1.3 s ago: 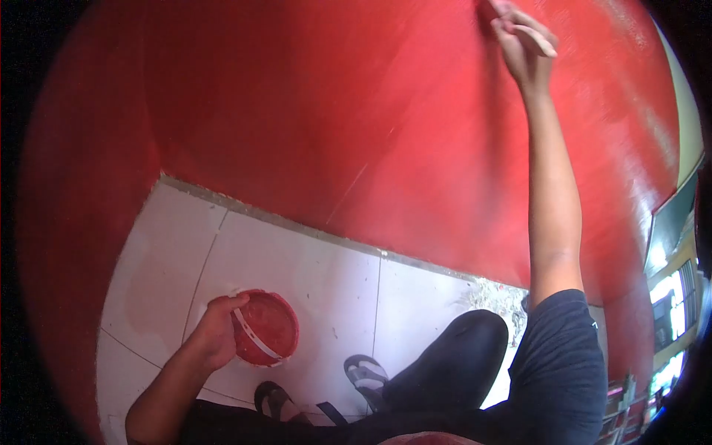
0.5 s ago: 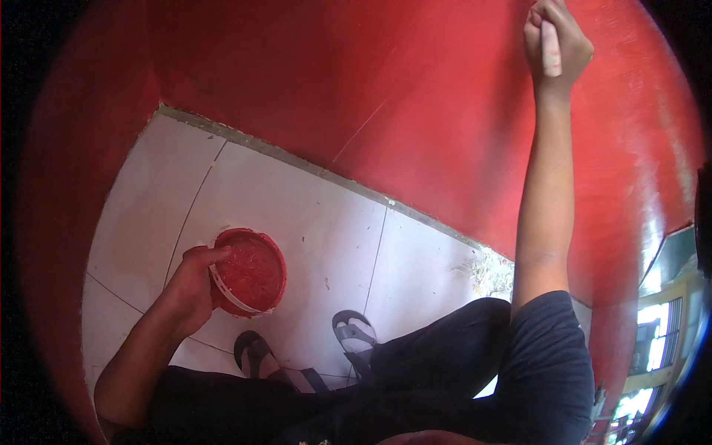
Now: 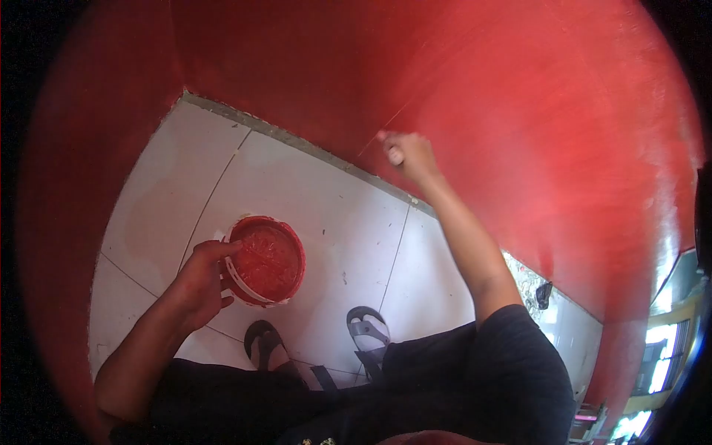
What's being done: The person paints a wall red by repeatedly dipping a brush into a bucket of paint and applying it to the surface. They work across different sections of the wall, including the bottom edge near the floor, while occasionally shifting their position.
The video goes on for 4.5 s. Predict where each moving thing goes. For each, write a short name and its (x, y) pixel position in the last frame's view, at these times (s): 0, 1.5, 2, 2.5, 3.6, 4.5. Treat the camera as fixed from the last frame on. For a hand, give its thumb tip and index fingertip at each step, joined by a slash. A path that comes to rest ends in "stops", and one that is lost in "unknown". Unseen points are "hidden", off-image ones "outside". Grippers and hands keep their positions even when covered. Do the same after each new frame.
paintbrush with wooden handle: (390, 146) (446, 91) (550, 117) (469, 68) (199, 180) (343, 142)
small bucket of red paint: (264, 261) (271, 273) (234, 247) (221, 210) (175, 214) (189, 210)
left hand: (239, 243)/(238, 247) (231, 255)/(247, 264) (200, 203)/(201, 229) (184, 165)/(180, 189) (142, 171)/(169, 184) (138, 160)/(164, 184)
right hand: (392, 150)/(387, 149) (439, 87)/(435, 79) (545, 100)/(551, 120) (462, 56)/(481, 67) (190, 186)/(194, 188) (353, 145)/(364, 147)

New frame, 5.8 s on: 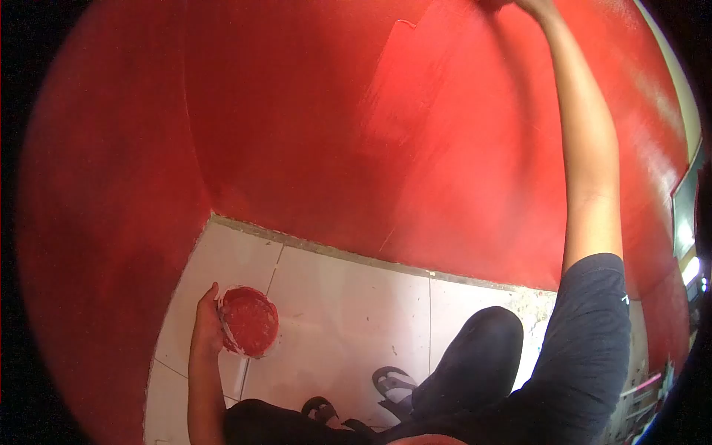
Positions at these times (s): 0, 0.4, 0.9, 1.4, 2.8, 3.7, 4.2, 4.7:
paintbrush with wooden handle: (501, 3) (384, 138) (468, 86) (390, 224) (429, 200) (425, 225) (374, 275) (428, 238)
small bucket of red paint: (248, 320) (248, 321) (251, 317) (254, 316) (259, 315) stops
left hand: (215, 280)/(225, 300) (213, 287)/(224, 305) (215, 285)/(226, 301) (216, 290)/(216, 297) (212, 295)/(221, 299) (205, 301)/(214, 303) (207, 302)/(218, 308) (201, 306)/(212, 310)
right hand: outside (382, 142)/(372, 137) (461, 88)/(456, 91) (394, 225)/(389, 227) (423, 199)/(422, 199) (416, 225)/(418, 226) (375, 283)/(373, 282) (427, 222)/(427, 223)

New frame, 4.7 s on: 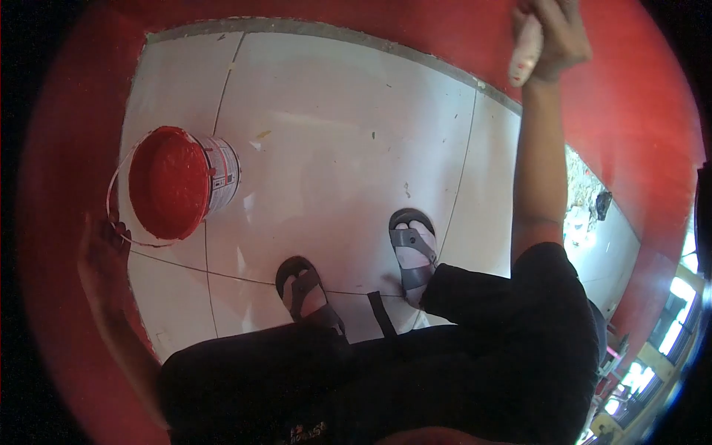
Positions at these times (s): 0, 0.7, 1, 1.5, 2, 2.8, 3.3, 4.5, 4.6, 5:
paintbrush with wooden handle: (531, 33) (517, 49) (483, 30) (420, 45) (422, 61) hidden hidden outside (376, 19) outside
small bucket of red paint: (179, 182) (181, 181) (181, 182) (176, 182) (173, 181) (164, 189) stops
left hand: (88, 220)/(103, 214) (91, 220)/(108, 215) (90, 218)/(103, 216) (92, 224)/(107, 217) (89, 222)/(105, 207) (89, 232)/(97, 204) (86, 235)/(91, 210) (100, 236)/(100, 218) (99, 241)/(96, 221) (88, 236)/(104, 212)
right hand: outside/(536, 2) (508, 50)/(500, 35) (493, 9)/(499, 12) (416, 48)/(408, 41) (417, 67)/(410, 60) unknown

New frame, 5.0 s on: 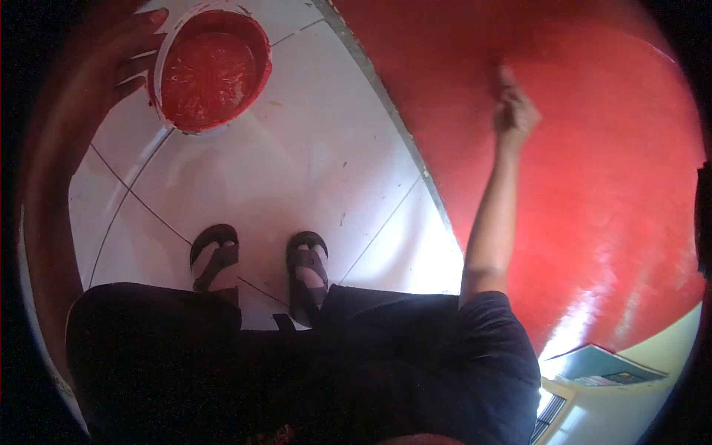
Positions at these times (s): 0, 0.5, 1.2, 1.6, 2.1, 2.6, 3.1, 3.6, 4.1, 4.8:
paintbrush with wooden handle: (508, 87) (398, 101) (589, 94) (441, 79) (570, 75) (461, 61) (476, 64) (623, 71) hidden hidden
left hand: (164, 5)/(169, 14) (154, 33)/(152, 29) (139, 24)/(145, 26) (150, 28)/(152, 34) (163, 11)/(158, 20) (153, 23)/(155, 31) (144, 12)/(147, 17) outside outside outside
right hand: (510, 95)/(505, 90) (400, 104)/(401, 92) (589, 92)/(589, 78) (439, 85)/(437, 72) (566, 68)/(573, 56) (453, 56)/(452, 53) (478, 60)/(495, 51) (614, 72)/(618, 72) unknown

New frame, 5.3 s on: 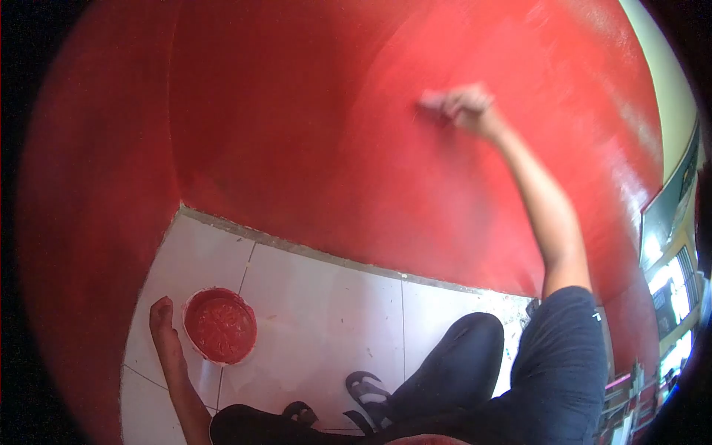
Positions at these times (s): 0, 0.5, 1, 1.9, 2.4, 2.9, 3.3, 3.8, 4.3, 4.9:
paintbrush with wooden handle: (449, 103) (401, 71) (394, 163) (449, 152) (381, 211) (375, 136) (339, 204) (330, 210) (320, 252) (347, 220)
left hand: (165, 302)/(165, 298) (162, 305)/(162, 302) (174, 307)/(170, 303) (175, 312)/(166, 309) (173, 317)/(162, 314) (182, 315)/(158, 314) (178, 324)/(166, 317) (185, 332)/(176, 327) (180, 346)/(170, 341) (178, 352)/(170, 350)
right hand: (452, 109)/(449, 113) (402, 76)/(402, 64) (392, 168)/(384, 170) (447, 158)/(441, 157) (378, 210)/(376, 200) (371, 140)/(369, 140) (335, 201)/(328, 192) (327, 215)/(323, 207) (318, 256)/(311, 247) (339, 219)/(331, 215)

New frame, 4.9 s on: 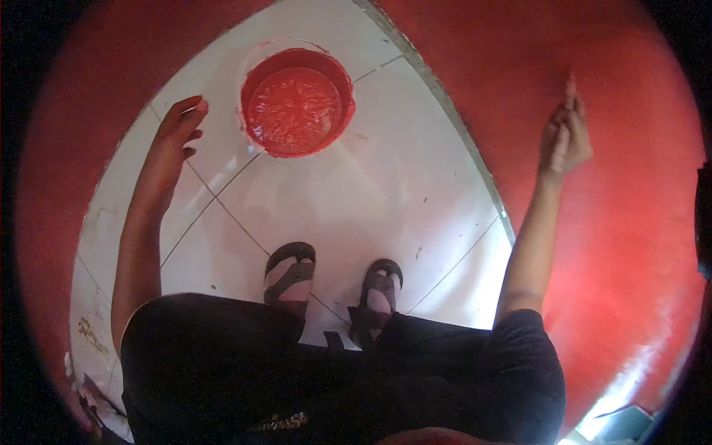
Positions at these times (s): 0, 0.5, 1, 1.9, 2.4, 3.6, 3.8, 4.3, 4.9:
paintbrush with wooden handle: (566, 120) (435, 141) hidden hidden (476, 42) (342, 77) (341, 96) (393, 78) (378, 108)
small bucket of red paint: (296, 101) (296, 102) (311, 95) (317, 96) (301, 100) (288, 102) (290, 107) (297, 112) (297, 112)
left hand: (201, 101)/(199, 97) (241, 71)/(243, 65) (322, 32)/(303, 62) (284, 36)/(277, 56) (250, 45)/(259, 53) (237, 45)/(251, 58) (241, 67)/(251, 73) (224, 18)/(224, 40) (214, 51)/(207, 59)
right hand: (559, 110)/(555, 97) (434, 141)/(438, 149) unknown

